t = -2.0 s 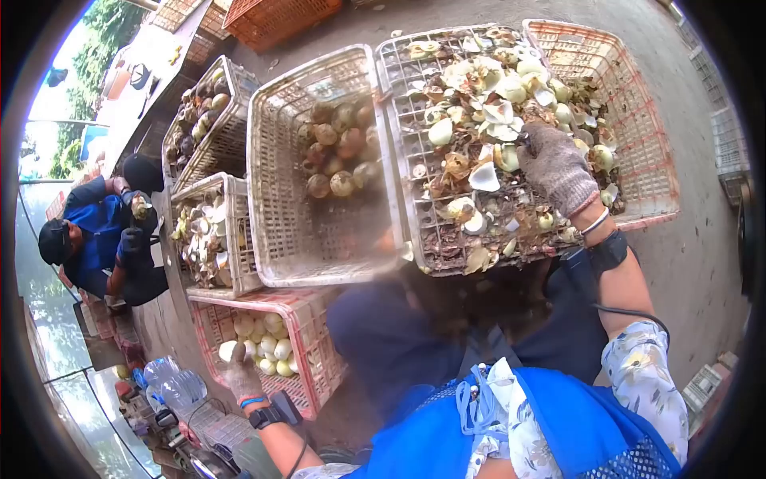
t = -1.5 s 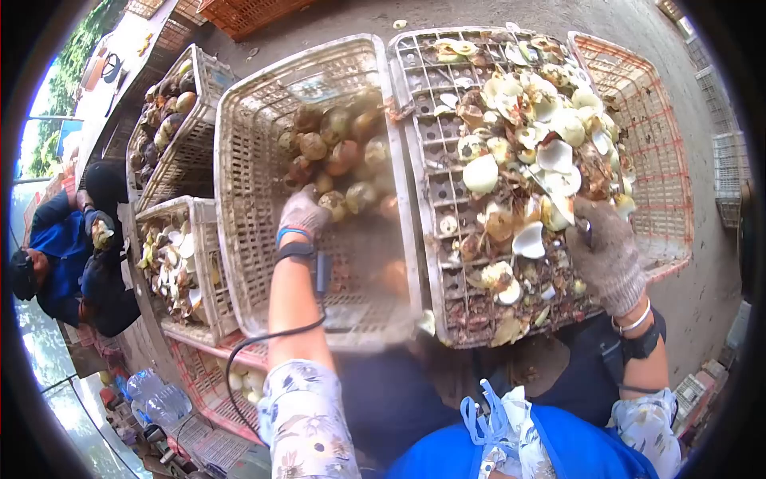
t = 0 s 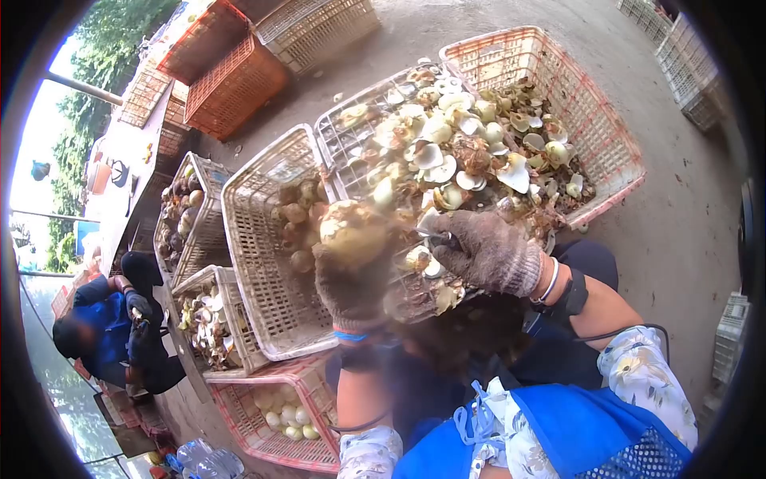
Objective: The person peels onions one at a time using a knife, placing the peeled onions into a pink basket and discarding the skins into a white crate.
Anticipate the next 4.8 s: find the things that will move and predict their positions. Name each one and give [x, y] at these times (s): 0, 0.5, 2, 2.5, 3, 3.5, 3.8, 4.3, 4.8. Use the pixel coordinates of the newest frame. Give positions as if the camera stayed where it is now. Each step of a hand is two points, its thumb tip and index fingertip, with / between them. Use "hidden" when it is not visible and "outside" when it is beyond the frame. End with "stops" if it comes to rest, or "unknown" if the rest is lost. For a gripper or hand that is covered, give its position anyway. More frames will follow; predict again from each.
curved knife: [429, 236] [403, 240] [417, 224] [423, 166] [454, 131] [441, 195] [412, 236] [404, 249] [435, 192]
medium onion: [352, 232] [334, 205] [375, 232] [403, 221] [392, 220] [401, 219] [396, 214] [394, 226] [405, 229]
left hand: [305, 256]/[337, 210] [350, 230]/[349, 215] [394, 238]/[379, 210] [421, 255]/[407, 223] [398, 238]/[378, 204] [424, 249]/[395, 213] [426, 255]/[395, 211] [414, 249]/[390, 214] [427, 250]/[420, 224]
right hand: [440, 253]/[432, 229] [424, 256]/[416, 231] [427, 263]/[431, 248] [421, 219]/[423, 205] [445, 168]/[446, 159] [444, 216]/[440, 185] [446, 231]/[436, 206] [436, 239]/[421, 212] [453, 201]/[451, 189]

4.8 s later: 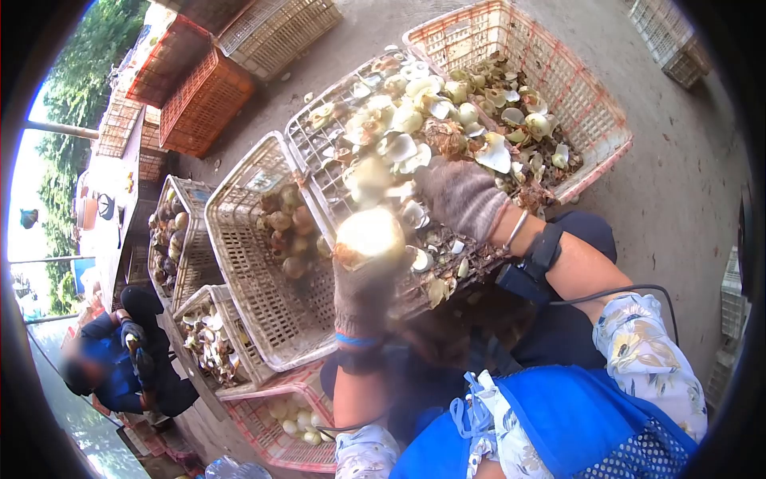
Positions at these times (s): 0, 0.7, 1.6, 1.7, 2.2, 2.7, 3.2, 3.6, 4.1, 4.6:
curved knife: [409, 186] [395, 202] [395, 170] [393, 171] [398, 235] [388, 193] [400, 216] [405, 194] [382, 240] [394, 201]
medium onion: [370, 239] [377, 234] [376, 241] [373, 237] [358, 233] [355, 230] [384, 240] [359, 231] [333, 230] [345, 234]
left hand: [405, 250]/[394, 225] [407, 262]/[368, 206] [390, 255]/[368, 208] [384, 252]/[361, 207] [383, 248]/[336, 207] [363, 246]/[345, 210] [416, 259]/[376, 214] [378, 251]/[362, 214] [345, 253]/[329, 226] [360, 252]/[337, 216]
right hand: [429, 193]/[427, 181] [401, 241]/[380, 189] [400, 220]/[390, 204] [403, 214]/[398, 199] [419, 256]/[414, 240] [392, 231]/[388, 209] [415, 235]/[402, 218] [407, 216]/[413, 206] [422, 245]/[403, 220] [402, 238]/[396, 214]

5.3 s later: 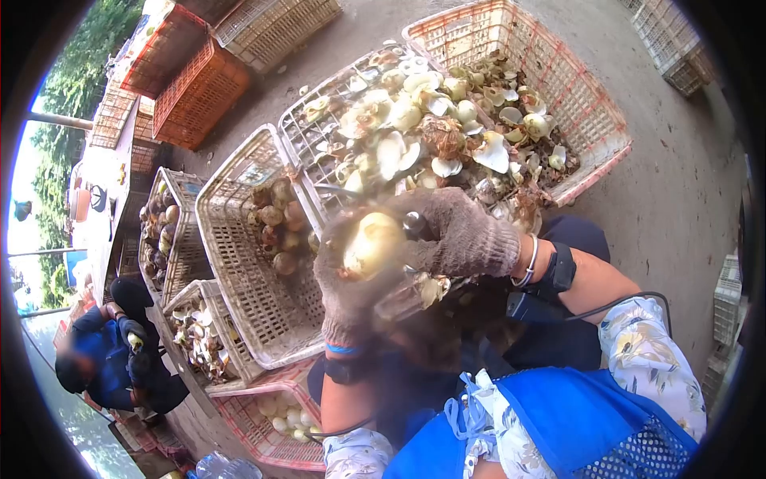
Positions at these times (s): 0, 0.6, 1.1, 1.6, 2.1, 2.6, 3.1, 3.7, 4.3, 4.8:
curved knife: [381, 206] [368, 235] [417, 123] [433, 135] [425, 122] [389, 180] [396, 189] [404, 188] [367, 262] [389, 166]
medium onion: [373, 244] [382, 232] [363, 243] [374, 208] [378, 247] [235, 429] hidden hidden hidden hidden
large yellowish onion: [316, 241] [316, 241] [316, 241] [316, 241] [316, 241] [316, 241] [316, 241] [308, 243] [252, 274] [299, 222]
left hand: [399, 260]/[358, 212] [394, 240]/[382, 215] [382, 265]/[349, 204] [375, 236]/[358, 199] [401, 253]/[364, 199] [229, 432]/[228, 417] [284, 242]/[284, 241] [323, 247]/[317, 238] [231, 291]/[238, 241] [307, 252]/[295, 184]
right hand: [400, 242]/[385, 218] [401, 234]/[398, 208] [409, 180]/[419, 167] [396, 211]/[387, 180] [405, 162]/[412, 153] [401, 207]/[405, 181] [406, 214]/[402, 190] [411, 220]/[409, 194] [394, 283]/[380, 250] [392, 222]/[395, 207]

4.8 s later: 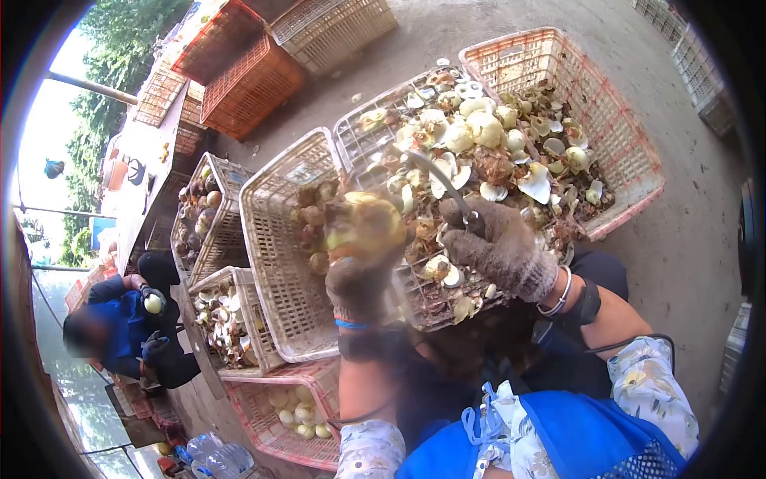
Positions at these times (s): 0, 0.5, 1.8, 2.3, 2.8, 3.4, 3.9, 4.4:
curved knife: [449, 188] [463, 181] [419, 261] [410, 261] [415, 261] [402, 249] [433, 231] [410, 278]
large yellowish onion: [364, 228] [416, 240] [362, 236] [359, 246] [372, 259] [399, 261] [412, 267] [408, 265]
left hand: [367, 256]/[359, 191] [434, 281]/[374, 199] [318, 258]/[350, 211] [332, 289]/[348, 220] [403, 266]/[361, 228] [388, 262]/[397, 240] [403, 264]/[416, 242] [427, 279]/[417, 253]
right hand: [447, 239]/[448, 225] [453, 219]/[429, 214] [448, 281]/[444, 255] [448, 262]/[446, 248] [444, 272]/[432, 262] [429, 276]/[408, 231] [434, 256]/[427, 238] [439, 282]/[419, 239]

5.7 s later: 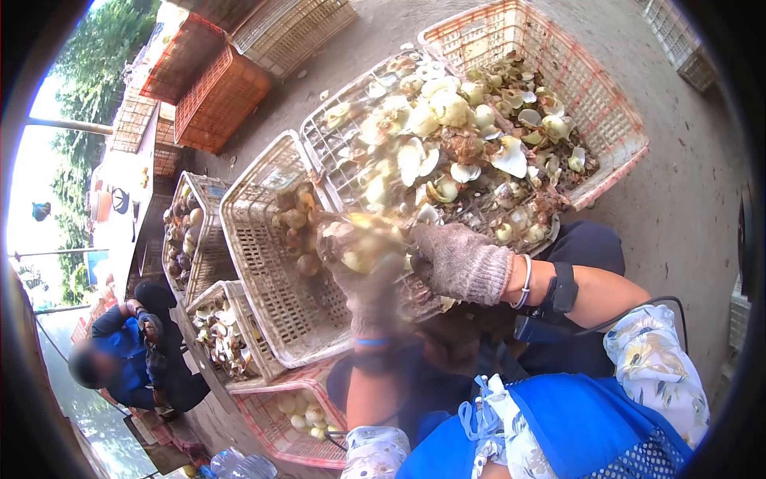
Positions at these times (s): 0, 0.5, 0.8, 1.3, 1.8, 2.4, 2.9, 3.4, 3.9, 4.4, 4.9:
curved knife: [395, 243] [403, 223] [397, 204] [422, 175] [409, 208] [396, 262] [391, 242] [408, 178] [417, 161] [405, 213] [395, 253]
large yellowish onion: [363, 245] [374, 242] [371, 244] [396, 262] [388, 247] [372, 251] [385, 251] [406, 253] [389, 240] [361, 246] [369, 242]
left hand: [373, 247]/[351, 224] [380, 247]/[375, 238] [394, 275]/[366, 231] [383, 286]/[387, 229] [398, 268]/[379, 227] [352, 278]/[357, 234] [418, 276]/[371, 227] [443, 287]/[379, 209] [414, 283]/[327, 213] [353, 263]/[351, 220] [359, 286]/[353, 228]
right hand: [421, 264]/[420, 249] [431, 232]/[426, 220] [406, 226]/[405, 202] [426, 193]/[430, 187] [420, 220]/[415, 209] [431, 244]/[407, 218] [426, 224]/[417, 211] [416, 201]/[409, 221] [415, 206]/[400, 214] [413, 237]/[410, 219] [433, 242]/[404, 210]

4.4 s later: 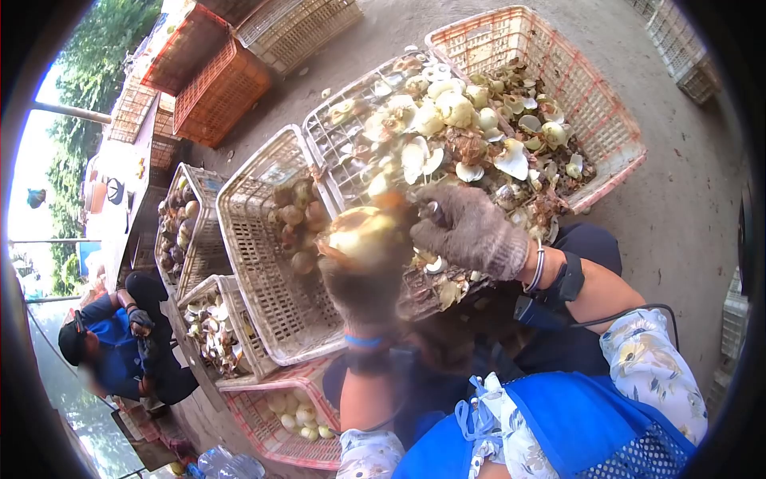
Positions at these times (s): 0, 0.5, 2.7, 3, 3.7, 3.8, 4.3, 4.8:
curved knife: [413, 207] [402, 246] [426, 217] [446, 177] [434, 168] [430, 171] [418, 189] [417, 250]
large yellowish onion: [366, 239] [375, 235] [403, 239] [375, 237] [398, 224] [396, 228] [382, 240] [378, 257]
left hand: [359, 255]/[356, 214] [365, 279]/[358, 221] [409, 245]/[398, 214] [390, 261]/[373, 227] [430, 250]/[357, 202] [439, 260]/[356, 203] [424, 262]/[371, 207] [413, 287]/[362, 218]
right hand: [421, 230]/[418, 214] [440, 236]/[413, 203] [454, 217]/[449, 205] [448, 200]/[457, 193] [421, 236]/[417, 204] [417, 245]/[415, 209] [412, 244]/[402, 227] [445, 268]/[444, 261]

